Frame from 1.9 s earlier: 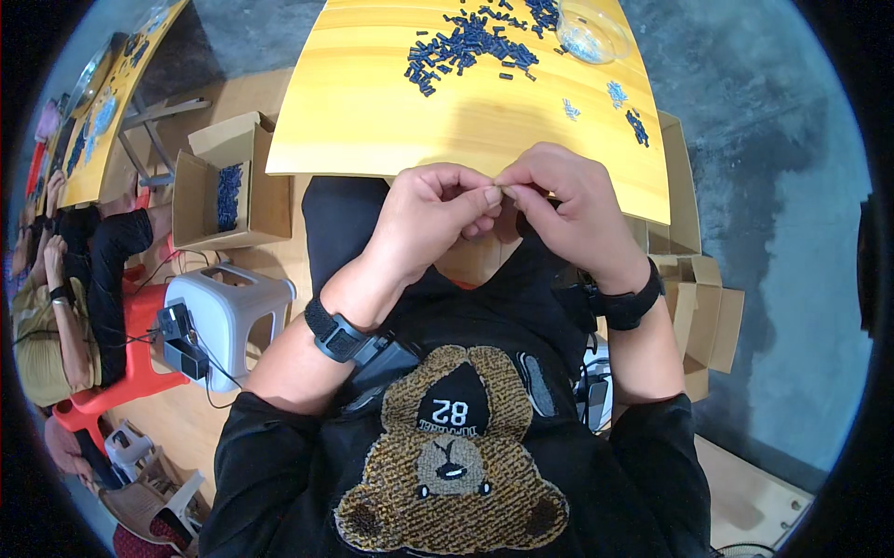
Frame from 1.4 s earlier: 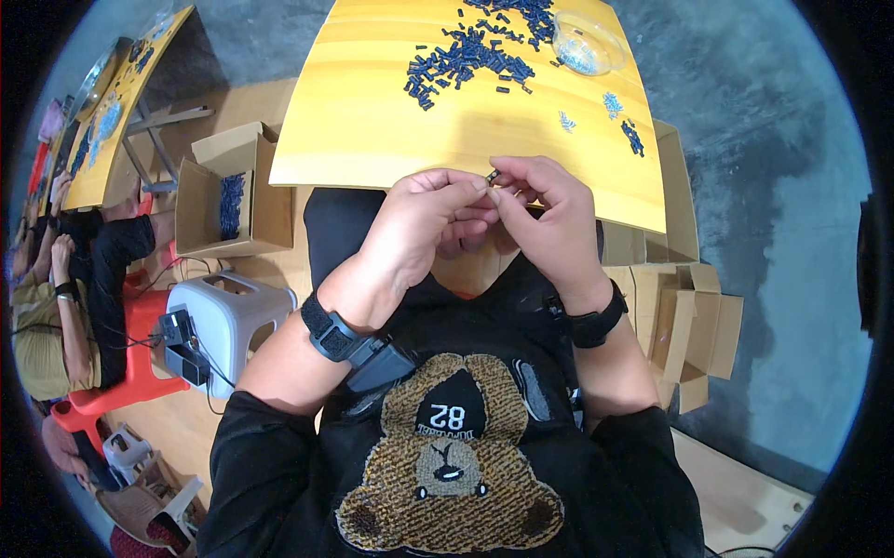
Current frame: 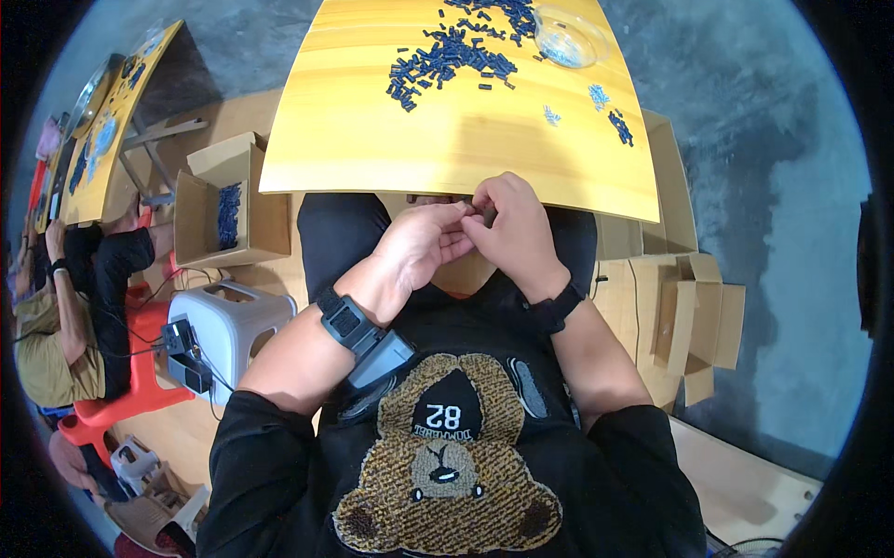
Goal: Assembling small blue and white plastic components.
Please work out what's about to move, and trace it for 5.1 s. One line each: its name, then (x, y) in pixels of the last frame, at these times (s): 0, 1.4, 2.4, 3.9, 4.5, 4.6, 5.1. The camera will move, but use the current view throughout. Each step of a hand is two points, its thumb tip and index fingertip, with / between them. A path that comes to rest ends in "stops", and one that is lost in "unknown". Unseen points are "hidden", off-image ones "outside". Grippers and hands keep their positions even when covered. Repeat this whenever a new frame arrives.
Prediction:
dark blue plastic sleeve: (471, 208) (469, 208) (280, 187) hidden hidden hidden hidden
left hand: (463, 206)/(474, 204) (464, 198)/(475, 200) (270, 189)/(282, 184) (247, 233)/(250, 232) (298, 105)/(302, 98) (368, 106)/(373, 98) (432, 135)/(441, 131)
right hand: (475, 216)/(483, 204) (481, 210)/(486, 203) outside (435, 306)/(414, 294) (489, 192)/(490, 194) (499, 181)/(502, 184) (492, 98)/(493, 96)

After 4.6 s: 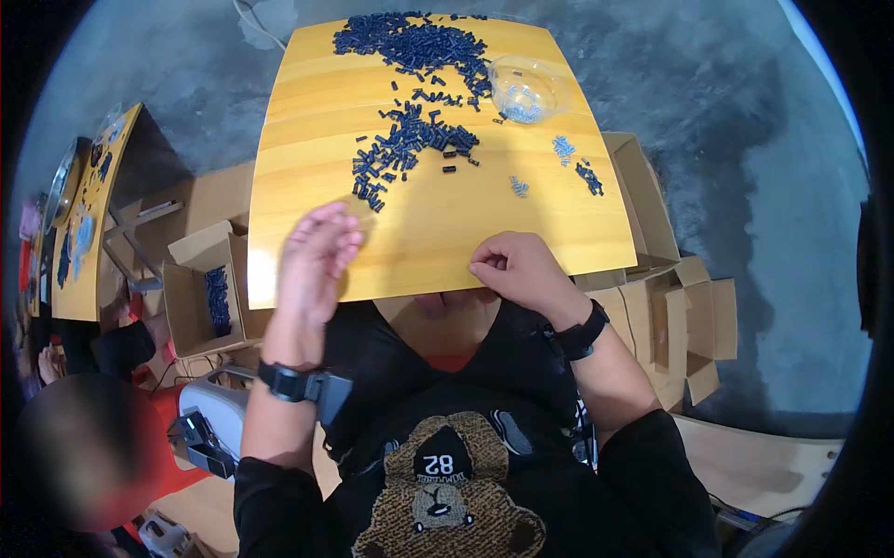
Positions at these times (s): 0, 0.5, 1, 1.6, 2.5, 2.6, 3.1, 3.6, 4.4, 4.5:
dark blue plastic sleeve: (450, 169) (448, 171) (450, 202) (452, 247) (432, 230) stops
tiny metal spring: hidden hidden hidden hidden hidden hidden (524, 203) (520, 207) (488, 196) (482, 199)
left hand: (336, 217)/(339, 205) (404, 233)/(411, 226) (422, 233)/(428, 228) (444, 251)/(448, 252) (421, 234)/(427, 227) (421, 235)/(427, 227) unknown
right hand: (475, 270)/(478, 269) (456, 177)/(458, 174) (439, 244)/(442, 236) (465, 255)/(464, 249) (533, 204)/(533, 203) (532, 202)/(532, 201) (536, 206)/(535, 205) (531, 210)/(530, 210) (499, 209)/(499, 205) (493, 207)/(493, 203)

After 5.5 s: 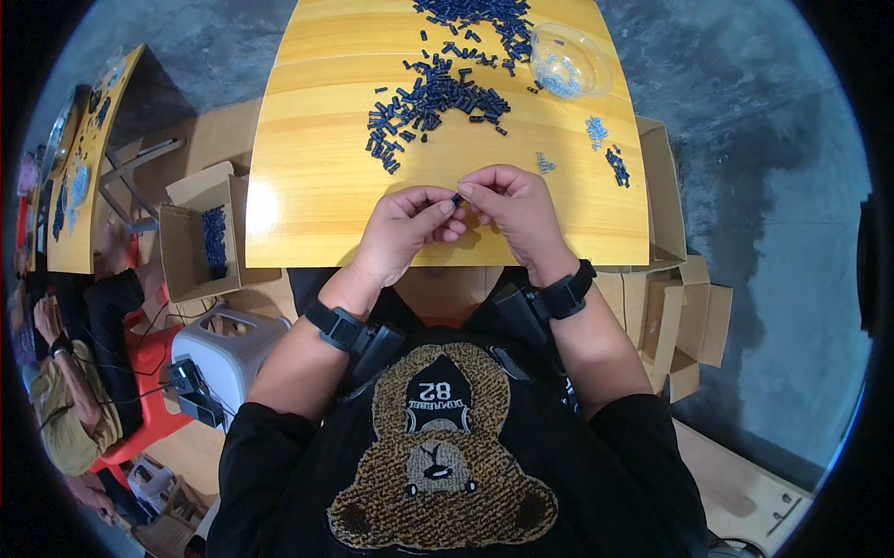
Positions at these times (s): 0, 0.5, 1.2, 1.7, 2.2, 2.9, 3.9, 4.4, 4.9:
small dark plastic pin: (501, 131) (501, 131) (501, 131) (501, 131) (501, 131) (500, 131) (471, 182) (464, 199) (465, 201)
right hand: (467, 186)/(464, 188) (466, 187)/(466, 189) (461, 186)/(463, 190) (462, 212)/(461, 190) (460, 210)/(458, 192) (509, 150)/(507, 137) (483, 184)/(483, 180) (477, 198)/(477, 195) (479, 198)/(479, 196)

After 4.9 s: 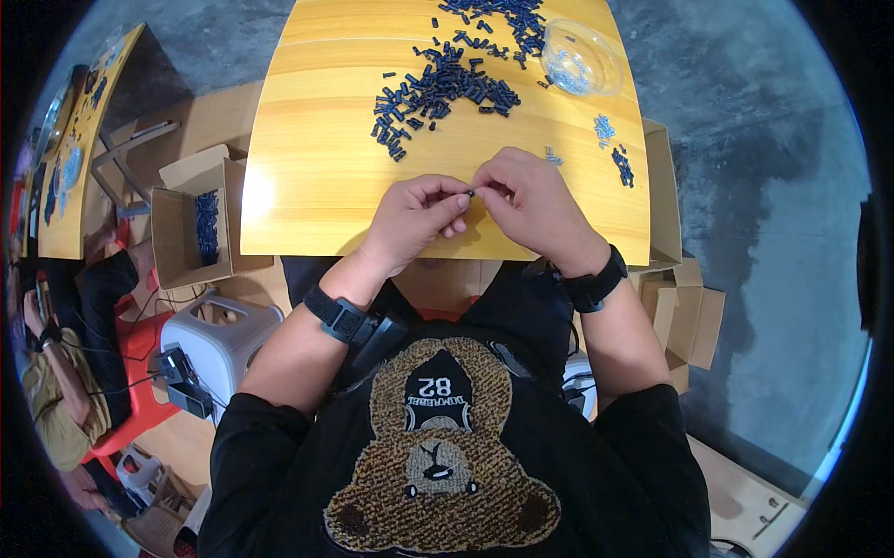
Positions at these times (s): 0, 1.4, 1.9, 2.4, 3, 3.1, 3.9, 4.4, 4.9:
dark blue plastic sleeve: (469, 194) (464, 199) (461, 190) (464, 189) (459, 188) (460, 189) (456, 189) (457, 212) (449, 257)
left hand: (465, 198)/(471, 196) (461, 199)/(467, 200) (458, 194)/(465, 192) (458, 192)/(465, 191) (456, 192)/(463, 191) (456, 193)/(463, 192) (446, 190)/(457, 191) (449, 208)/(460, 212) (441, 254)/(450, 258)
right hand: (488, 191)/(487, 188) (483, 192)/(478, 187) (478, 190)/(474, 183) (474, 185)/(471, 176) (473, 187)/(466, 180) (473, 187)/(465, 180) (464, 210)/(465, 173) (462, 230)/(462, 199) (459, 269)/(469, 256)

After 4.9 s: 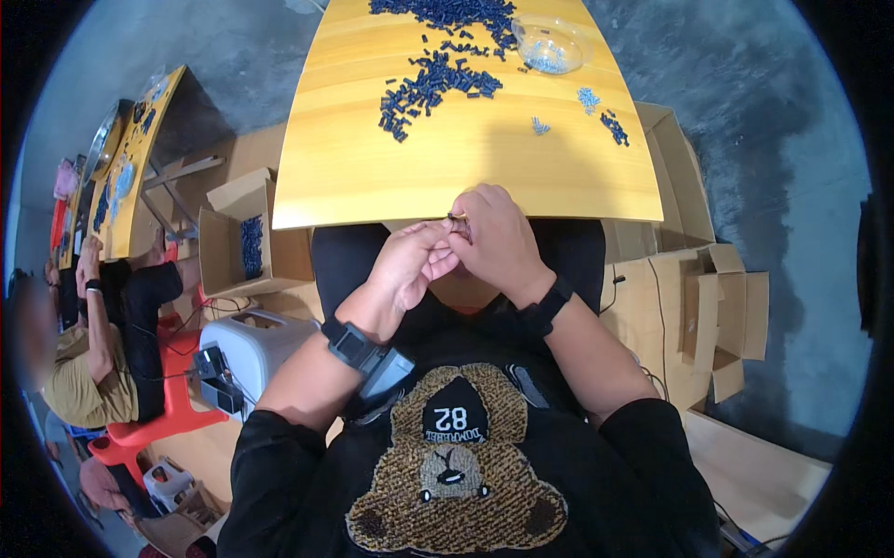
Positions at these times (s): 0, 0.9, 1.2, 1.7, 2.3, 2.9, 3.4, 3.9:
left hand: (445, 220)/(454, 224) (456, 223)/(461, 232) (455, 224)/(460, 229) (458, 225)/(464, 226) (233, 260)/(246, 258) (383, 142)/(394, 136) (414, 162)/(422, 153) (419, 170)/(428, 159)
right hand: (461, 229)/(467, 214) (464, 245)/(470, 243) (466, 241)/(469, 237) (465, 237)/(471, 237) (476, 230)/(484, 229) (471, 233)/(478, 231) (493, 187)/(496, 187) (480, 99)/(482, 98)

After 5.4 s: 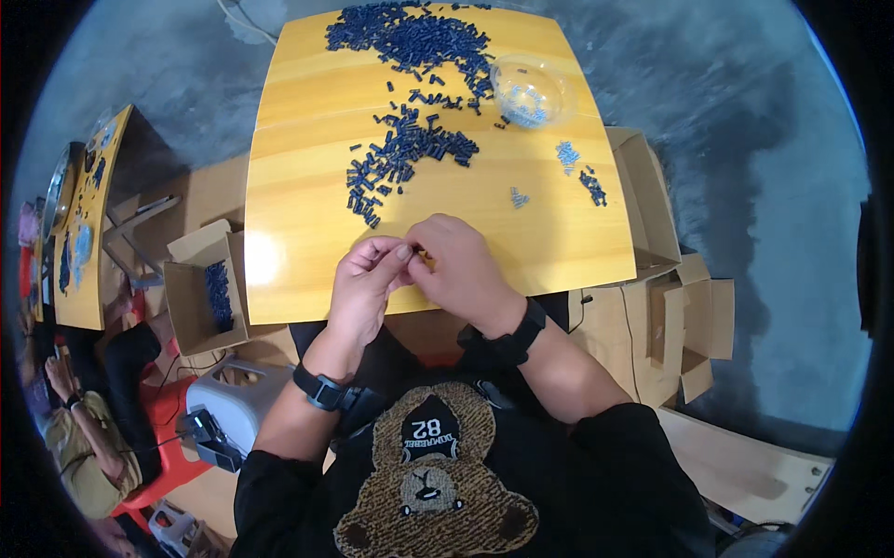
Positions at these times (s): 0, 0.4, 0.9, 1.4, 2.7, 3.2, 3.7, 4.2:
dark blue plastic sleeve: (415, 250) (425, 257) (425, 265) (430, 272) (430, 282) (424, 283) (433, 287) (427, 266)
left hand: (400, 249)/(408, 244) (414, 257)/(422, 246) (414, 264)/(423, 250) (418, 276)/(426, 274) (420, 281)/(425, 274) (428, 286)/(423, 258) (425, 281)/(426, 262) (420, 265)/(424, 262)
right hand: (416, 262)/(418, 251) (437, 261)/(432, 252) (437, 273)/(434, 262) (445, 276)/(445, 264) (442, 293)/(441, 278) (444, 297)/(442, 287) (443, 299)/(439, 277) (438, 285)/(440, 265)

